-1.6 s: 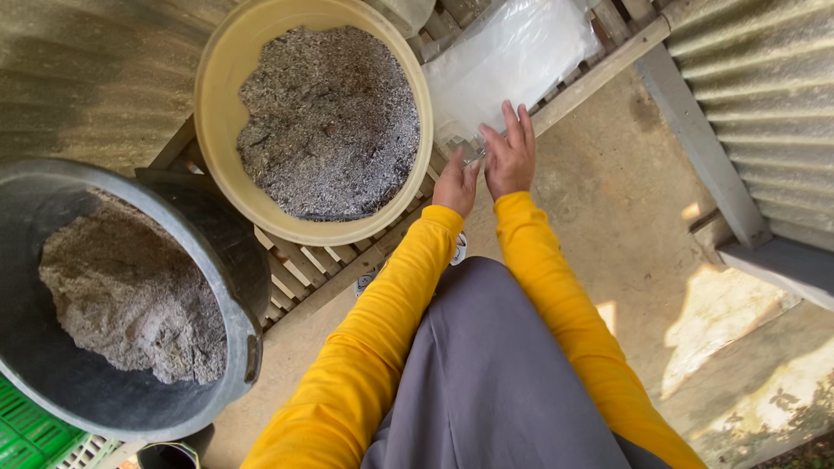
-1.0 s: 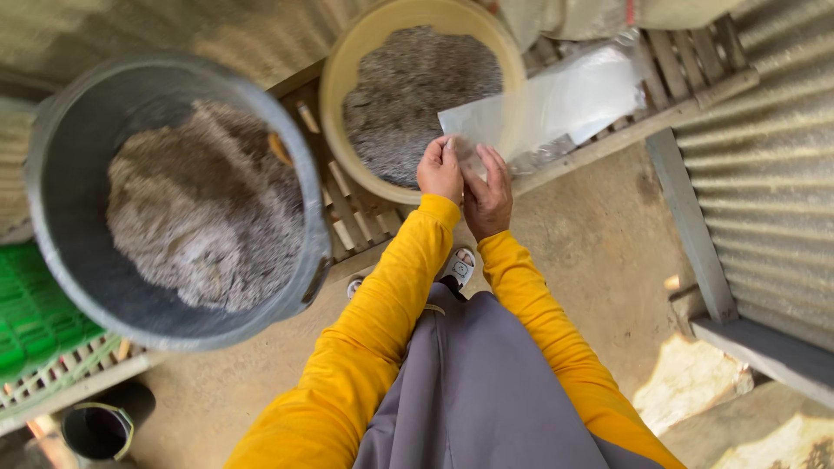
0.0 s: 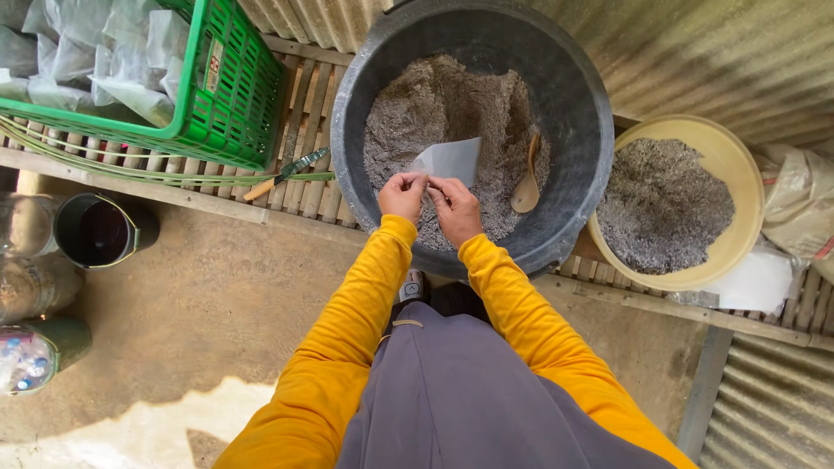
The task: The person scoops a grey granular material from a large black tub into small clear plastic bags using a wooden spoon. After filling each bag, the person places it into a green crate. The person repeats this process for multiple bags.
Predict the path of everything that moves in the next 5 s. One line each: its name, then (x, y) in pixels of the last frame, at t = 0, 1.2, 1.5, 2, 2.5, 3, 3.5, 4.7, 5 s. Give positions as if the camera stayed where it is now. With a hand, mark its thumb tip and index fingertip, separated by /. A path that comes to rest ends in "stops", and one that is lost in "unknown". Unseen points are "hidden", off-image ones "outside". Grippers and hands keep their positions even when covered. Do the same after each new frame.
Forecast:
small clear plastic bag: (444, 163) (443, 165) (445, 182) (442, 186) (438, 178) (427, 192) (426, 187) (408, 175) (403, 178)
wooden spoon: (528, 180) (528, 180) (528, 180) (528, 180) (528, 180) (528, 180) (528, 180) (511, 184) (507, 207)
left hand: (425, 174)/(423, 175) (428, 176)/(428, 184) (418, 166)/(423, 175) (422, 170)/(421, 180) (411, 181)/(403, 170) (413, 178)/(425, 167) (419, 182)/(422, 180) (398, 190)/(393, 172) (395, 193)/(392, 181)
right hand: (432, 192)/(430, 179) (448, 178)/(442, 176) (434, 192)/(431, 196) (451, 194)/(447, 193) (446, 194)/(442, 178) (441, 195)/(434, 194) (430, 192)/(426, 179) (515, 149)/(521, 141) (522, 201)/(526, 196)

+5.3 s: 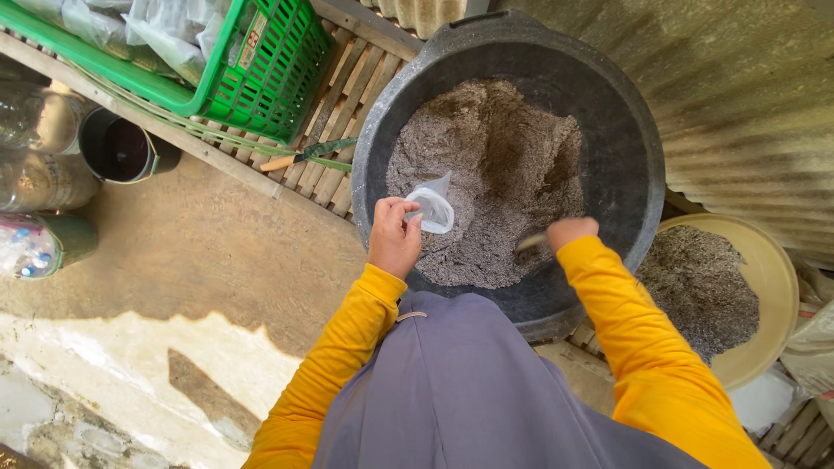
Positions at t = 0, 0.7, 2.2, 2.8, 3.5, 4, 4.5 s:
small clear plastic bag: (431, 206) (427, 198) (461, 206) (502, 211) (502, 212) (478, 201) (463, 191)
wooden spoon: (532, 240) (477, 194) (538, 238) (529, 251) (507, 234) (555, 247) (501, 264)
left hand: (418, 218)/(416, 207) (412, 208)/(413, 200) (451, 209)/(455, 185) (497, 227)/(511, 199) (492, 218)/(503, 197) (466, 206)/(478, 179) (445, 199)/(461, 168)
right hand: (557, 240)/(557, 240) (496, 202)/(476, 195) (554, 252)/(553, 242) (545, 266)/(545, 250) (528, 243)/(528, 242) (567, 261)/(574, 257) (512, 272)/(514, 265)

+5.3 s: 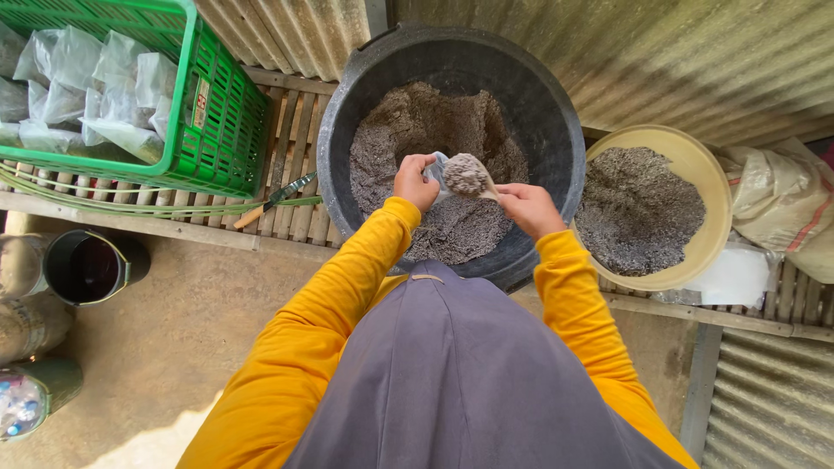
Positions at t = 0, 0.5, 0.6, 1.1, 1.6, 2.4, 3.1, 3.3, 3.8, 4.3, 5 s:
small clear plastic bag: (438, 173) (450, 179) (450, 178) (445, 181) (426, 173) (418, 177) (437, 175) (438, 176) (428, 170) (391, 176) (392, 177)
wooden spoon: (478, 184) (455, 181) (452, 178) (489, 171) (484, 218) (482, 229) (460, 180) (448, 171) (469, 154) (483, 184) (471, 210)
left hand: (431, 180)/(434, 158) (442, 189)/(448, 168) (453, 186)/(450, 168) (435, 183)/(440, 161) (413, 179)/(416, 153) (402, 178)/(408, 161) (429, 181)/(434, 160) (430, 182)/(431, 159) (419, 180)/(420, 158) (377, 184)/(381, 161) (382, 187)/(384, 167)
right hand: (499, 198)/(491, 191) (469, 196)/(472, 198) (462, 196)/(464, 197) (509, 181)/(517, 183) (485, 221)/(503, 218) (499, 229)/(493, 225) (483, 203)/(480, 188) (454, 213)/(463, 187) (481, 198)/(490, 171) (486, 206)/(490, 197) (490, 221)/(484, 216)

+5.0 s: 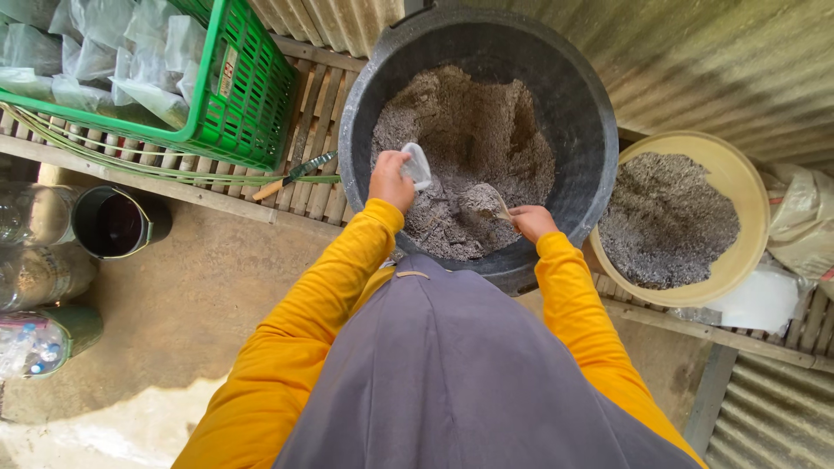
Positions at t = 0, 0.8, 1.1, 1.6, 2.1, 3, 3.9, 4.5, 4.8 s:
small clear plastic bag: (416, 167) (431, 169) (434, 169) (417, 156) (402, 168) (425, 168) (431, 170) (403, 170) (402, 174)
wooden spoon: (494, 206) (449, 175) (436, 170) (448, 149) (493, 184) (487, 192) (429, 171) (481, 169) (485, 170)
left hand: (405, 176)/(408, 156) (425, 178)/(427, 154) (424, 177)/(426, 153) (400, 166)/(397, 146) (385, 177)/(389, 163) (411, 174)/(417, 155) (422, 180)/(424, 157) (388, 179)/(393, 162) (389, 186)/(388, 167)
right hand: (513, 219)/(506, 213) (469, 192)/(464, 185) (450, 187)/(449, 179) (472, 185)/(471, 160) (509, 203)/(507, 192) (513, 213)/(503, 201) (444, 182)/(447, 177) (498, 182)/(499, 170) (504, 188)/(501, 177)

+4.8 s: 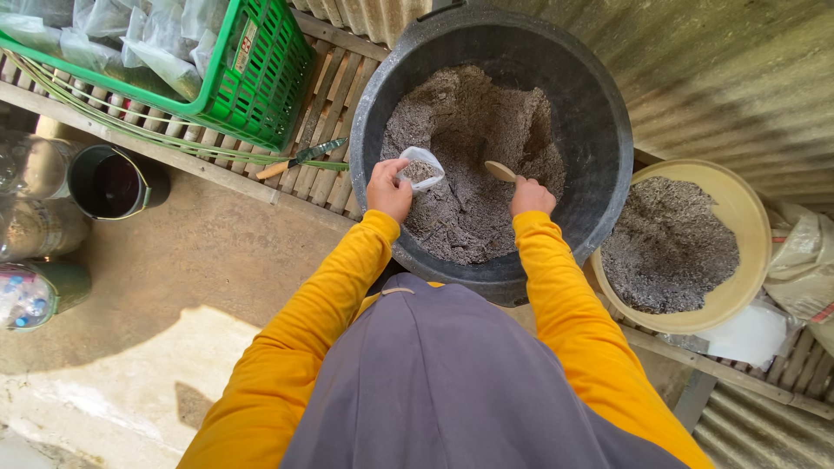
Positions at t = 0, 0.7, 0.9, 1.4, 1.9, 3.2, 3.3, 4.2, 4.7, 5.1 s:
small clear plastic bag: (420, 169) (422, 171) (431, 168) (435, 163) (422, 164) (422, 170) (423, 169) (426, 167) (427, 172) (413, 178)
wooden spoon: (503, 172) (503, 212) (499, 197) (456, 169) (493, 154) (497, 229) (496, 223) (440, 165) (487, 177) (499, 188)
left hand: (405, 181)/(407, 161) (408, 179)/(410, 160) (415, 175)/(421, 153) (426, 173)/(429, 149) (405, 171)/(409, 146) (407, 178)/(412, 160) (407, 177)/(414, 155) (417, 176)/(419, 148) (408, 180)/(415, 164) (403, 186)/(399, 171)
right hand: (520, 193)/(519, 182) (517, 224)/(513, 214) (522, 219)/(514, 208) (474, 197)/(477, 177) (510, 197)/(516, 171) (514, 237)/(504, 229) (510, 235)/(503, 227) (451, 207)/(459, 178) (502, 202)/(507, 186) (510, 215)/(513, 197)

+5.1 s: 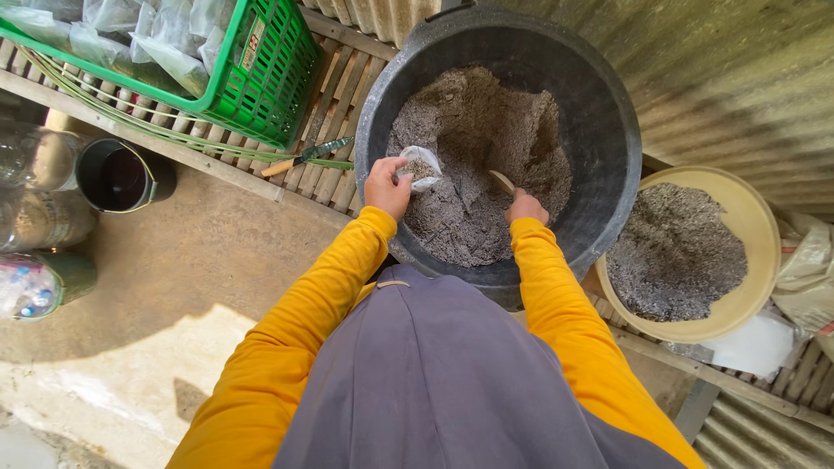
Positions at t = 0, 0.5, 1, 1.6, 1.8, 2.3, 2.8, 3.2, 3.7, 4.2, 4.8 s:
small clear plastic bag: (418, 168) (419, 166) (434, 161) (433, 170) (426, 173) (425, 169) (424, 171) (428, 163) (439, 160) (449, 160) (448, 156)
wooden spoon: (503, 182) (497, 212) (466, 167) (463, 135) (433, 139) (448, 134) (488, 137) (477, 148) (478, 165) (502, 162) (466, 157)
left hand: (409, 176)/(405, 161) (408, 177)/(409, 157) (427, 177)/(426, 150) (421, 184)/(429, 173) (420, 182)/(422, 169) (410, 176)/(410, 157) (409, 176)/(409, 165) (412, 174)/(412, 152) (421, 166)/(425, 148) (430, 168)/(437, 147) (441, 170)/(439, 140)
right hand: (513, 210)/(516, 192) (516, 229)/(512, 219) (482, 197)/(483, 175) (461, 170)/(471, 168) (440, 171)/(444, 171) (456, 166)/(463, 170) (510, 157)/(503, 139) (499, 163)/(491, 146) (489, 179)/(486, 171) (524, 185)/(515, 172) (485, 188)/(486, 166)

